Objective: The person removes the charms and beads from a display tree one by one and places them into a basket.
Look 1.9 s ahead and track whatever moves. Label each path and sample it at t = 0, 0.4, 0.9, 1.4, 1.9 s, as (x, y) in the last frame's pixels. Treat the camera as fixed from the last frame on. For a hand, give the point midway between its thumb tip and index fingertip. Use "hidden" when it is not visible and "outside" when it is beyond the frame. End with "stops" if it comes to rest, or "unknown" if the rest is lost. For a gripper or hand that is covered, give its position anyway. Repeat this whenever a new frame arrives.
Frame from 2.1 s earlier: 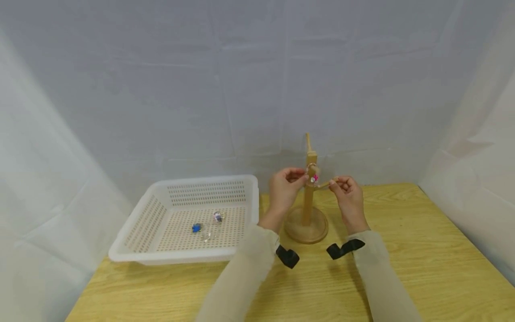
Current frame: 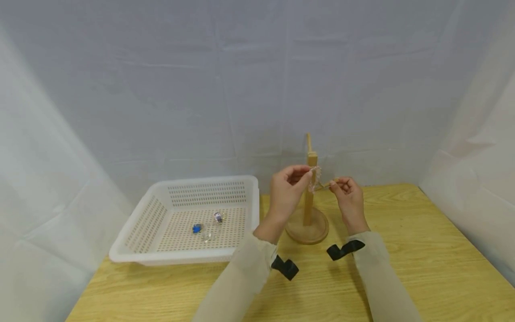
pink and white charm with ring: (315, 178) (315, 180) (315, 183) (307, 190) (287, 198)
left hand: (304, 170) (306, 170) (307, 172) (301, 178) (280, 189)

